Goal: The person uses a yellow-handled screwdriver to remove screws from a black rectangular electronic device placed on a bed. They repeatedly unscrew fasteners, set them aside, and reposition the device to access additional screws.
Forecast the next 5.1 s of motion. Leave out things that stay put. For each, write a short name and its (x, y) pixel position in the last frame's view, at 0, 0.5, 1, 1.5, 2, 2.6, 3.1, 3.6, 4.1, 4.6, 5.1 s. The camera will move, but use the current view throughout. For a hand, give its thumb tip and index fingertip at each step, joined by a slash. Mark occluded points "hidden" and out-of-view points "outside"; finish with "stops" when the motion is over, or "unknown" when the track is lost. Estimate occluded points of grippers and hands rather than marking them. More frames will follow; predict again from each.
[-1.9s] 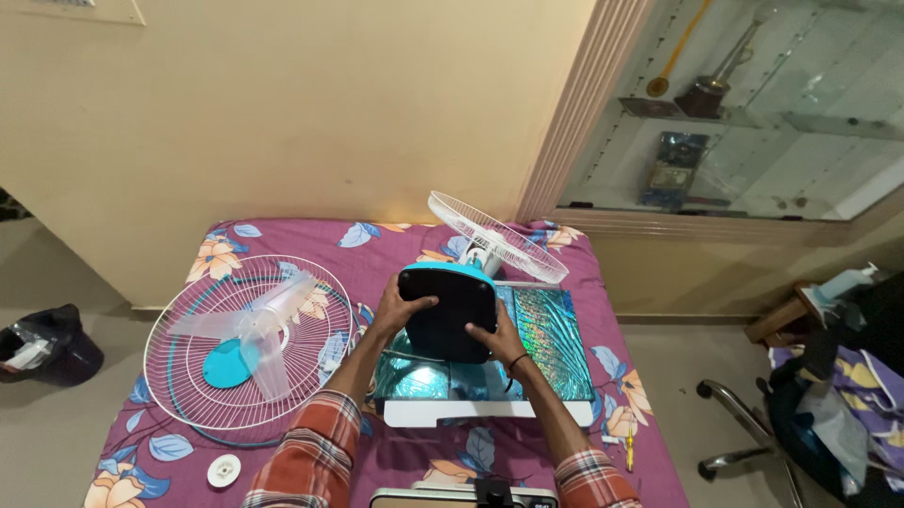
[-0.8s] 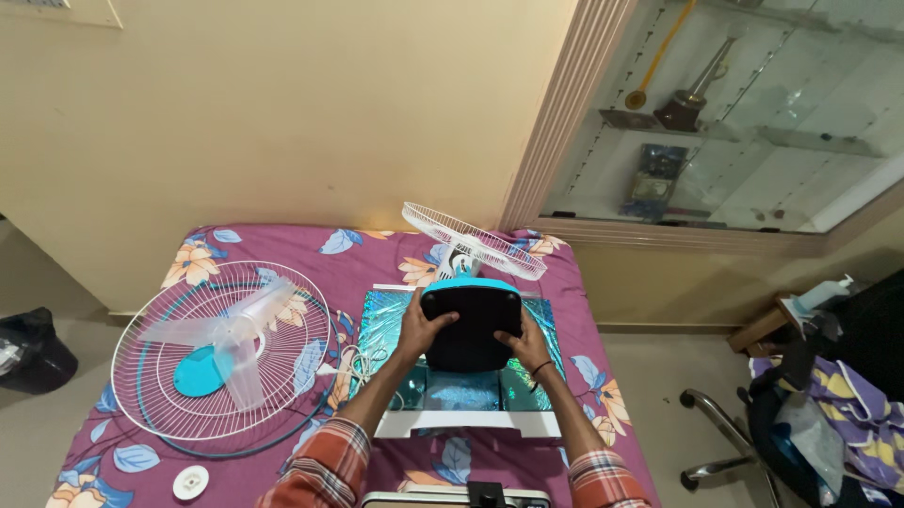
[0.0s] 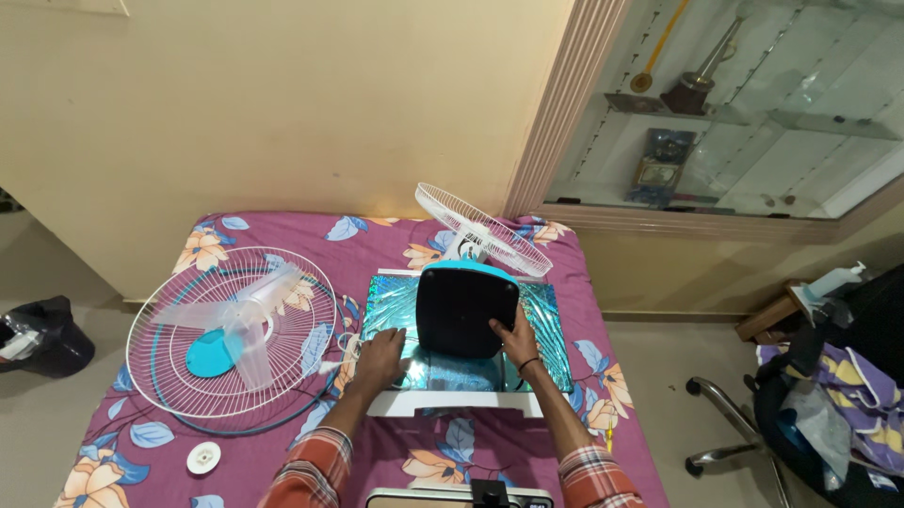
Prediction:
table fan body with black and blue base: (468, 296) (456, 290) (457, 291) (459, 295) (448, 295) (455, 290) (464, 292) stops
white power cord: (347, 353) (362, 386) (474, 441) (474, 435) (450, 434) stops
left hand: (408, 362)/(404, 329) (427, 388)/(435, 373) (478, 384)/(483, 376) (470, 399)/(467, 398) (445, 364)/(426, 369) (436, 306)/(415, 282) (441, 311)/(422, 290) (420, 304)/(394, 277) (489, 379)/(489, 374) (588, 421)/(586, 406) (600, 446)/(594, 428)
right hand: (492, 324)/(506, 301) (480, 315)/(490, 297) (480, 316)/(491, 296) (482, 319)/(494, 304) (496, 353)/(506, 339) (508, 356)/(514, 343) (495, 356)/(502, 338) (499, 353)/(506, 336) (519, 382)/(524, 367) (609, 440)/(609, 422) (629, 466)/(629, 451)

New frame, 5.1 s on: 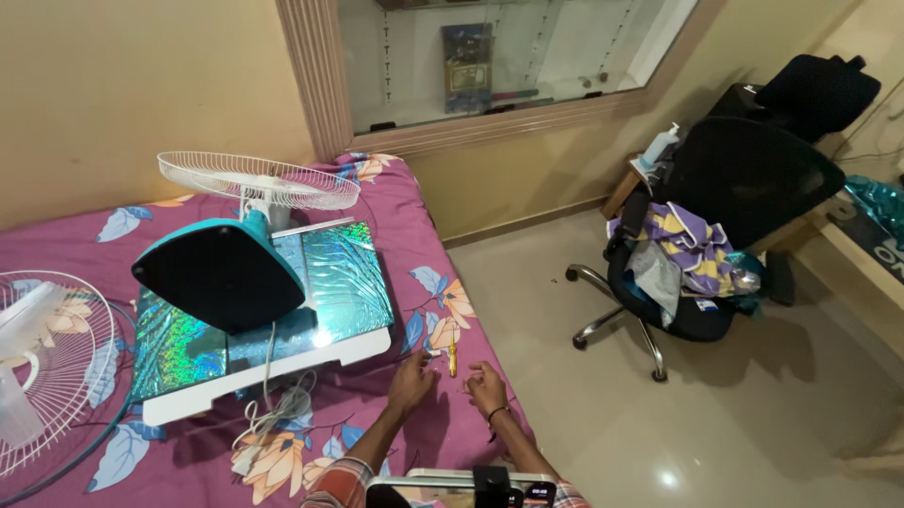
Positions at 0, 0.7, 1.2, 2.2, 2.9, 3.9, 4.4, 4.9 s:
table fan body with black and blue base: (223, 261) (223, 261) (223, 261) (223, 261) (223, 261) (223, 261) (237, 273) (253, 272)
yellow-handled screwdriver: (453, 357) (452, 345) (450, 337) (350, 356) (343, 358) (287, 328) (294, 330) (303, 307)
left hand: (435, 369)/(430, 353) (457, 342)/(449, 337) (456, 342)/(450, 334) (361, 353)/(357, 356) (314, 361)/(314, 362) (154, 350)/(158, 344) (185, 284)/(156, 241) (241, 251)/(236, 217)
right hand: (467, 377)/(467, 363) (487, 347)/(485, 340) (495, 352)/(492, 346) (371, 354)/(364, 346) (348, 358)/(341, 363) (284, 344)/(291, 335) (295, 336)/(294, 334) (302, 311)/(302, 308)

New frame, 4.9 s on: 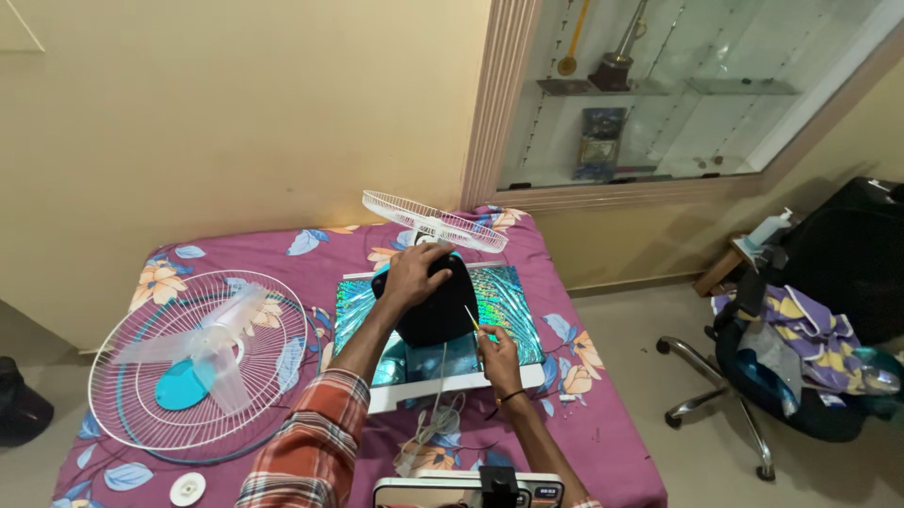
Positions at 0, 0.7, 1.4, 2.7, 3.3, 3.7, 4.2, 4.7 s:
yellow-handled screwdriver: (477, 329) (481, 331) (484, 332) (453, 290) (451, 287) (446, 289) (451, 291) (451, 297)
left hand: (450, 274)/(452, 246) (474, 283)/(471, 260) (455, 277)/(454, 252) (430, 274)/(425, 249) stops
right hand: (479, 332)/(475, 330) (483, 339)/(479, 336) (484, 337)/(480, 327) (462, 298)/(449, 290) (458, 295)/(446, 279) (454, 296)/(440, 280) (460, 293)/(453, 294) (458, 295)/(452, 294)

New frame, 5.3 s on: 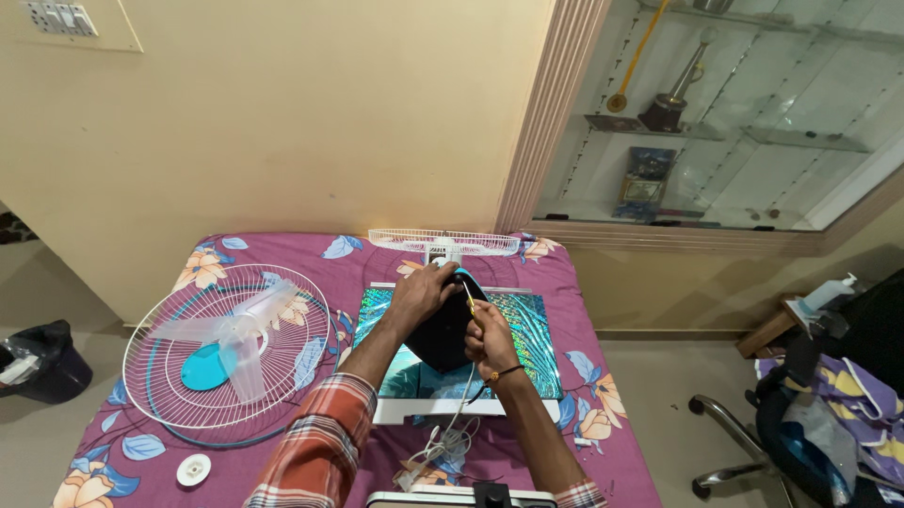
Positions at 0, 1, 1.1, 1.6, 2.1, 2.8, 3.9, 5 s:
left hand: (457, 287)/(454, 267) (456, 284)/(455, 266) (457, 284)/(455, 265) (458, 285)/(455, 266) (457, 286)/(454, 267) (459, 288)/(455, 268) (444, 310)/(456, 263) (442, 308)/(453, 263)
right hand: (477, 307)/(470, 305) (469, 300)/(460, 297) (471, 300)/(470, 294) (466, 303)/(469, 298) (473, 315)/(470, 288) (486, 333)/(472, 329) (479, 313)/(464, 320) (479, 319)/(483, 297)

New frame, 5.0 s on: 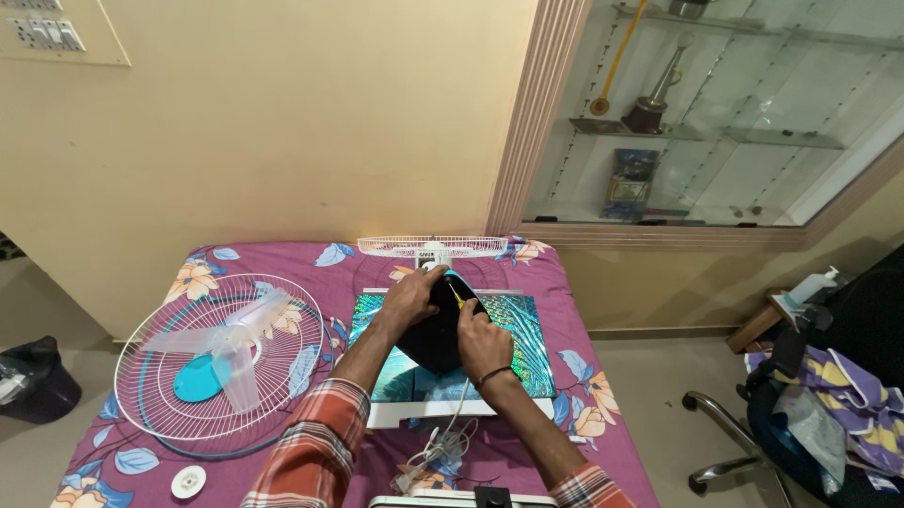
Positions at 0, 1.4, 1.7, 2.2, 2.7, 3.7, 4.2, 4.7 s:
yellow-handled screwdriver: (459, 301) (504, 316) (475, 328) (465, 316) (462, 313) (462, 303) (456, 302) (471, 308)
left hand: (435, 311)/(445, 267) (451, 301)/(445, 270) (453, 295)/(443, 271) (447, 291)/(443, 271) (446, 290)/(442, 269) (439, 297)/(444, 272) (441, 296)/(446, 270) (448, 307)/(438, 258)
right hand: (472, 321)/(475, 299) (512, 328)/(493, 326) (487, 331)/(465, 338) (476, 319)/(453, 325) (473, 316)/(452, 321) (466, 306)/(467, 314) (474, 325)/(471, 302) (477, 327)/(483, 312)

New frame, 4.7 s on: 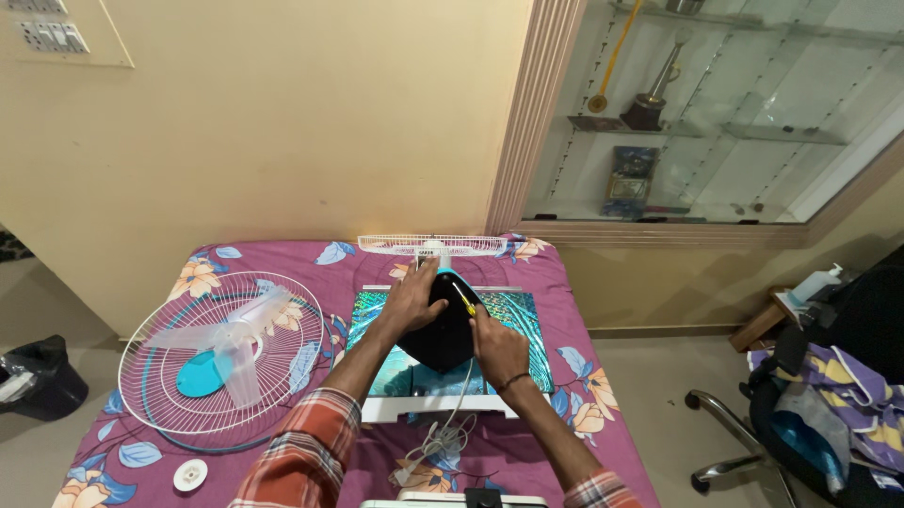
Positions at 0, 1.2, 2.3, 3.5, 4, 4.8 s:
yellow-handled screwdriver: (468, 305) (451, 311) (461, 303) (462, 321) (461, 322) (451, 312)
left hand: (445, 304)/(435, 255) (403, 322)/(389, 300) (405, 329)/(386, 301) (423, 309)/(393, 265) (437, 299)/(430, 266) (435, 302)/(429, 266)
right hand: (474, 324)/(480, 309) (463, 319)/(444, 328) (464, 311)/(469, 315) (474, 334)/(457, 343) (474, 330)/(456, 339) (463, 320)/(446, 329)

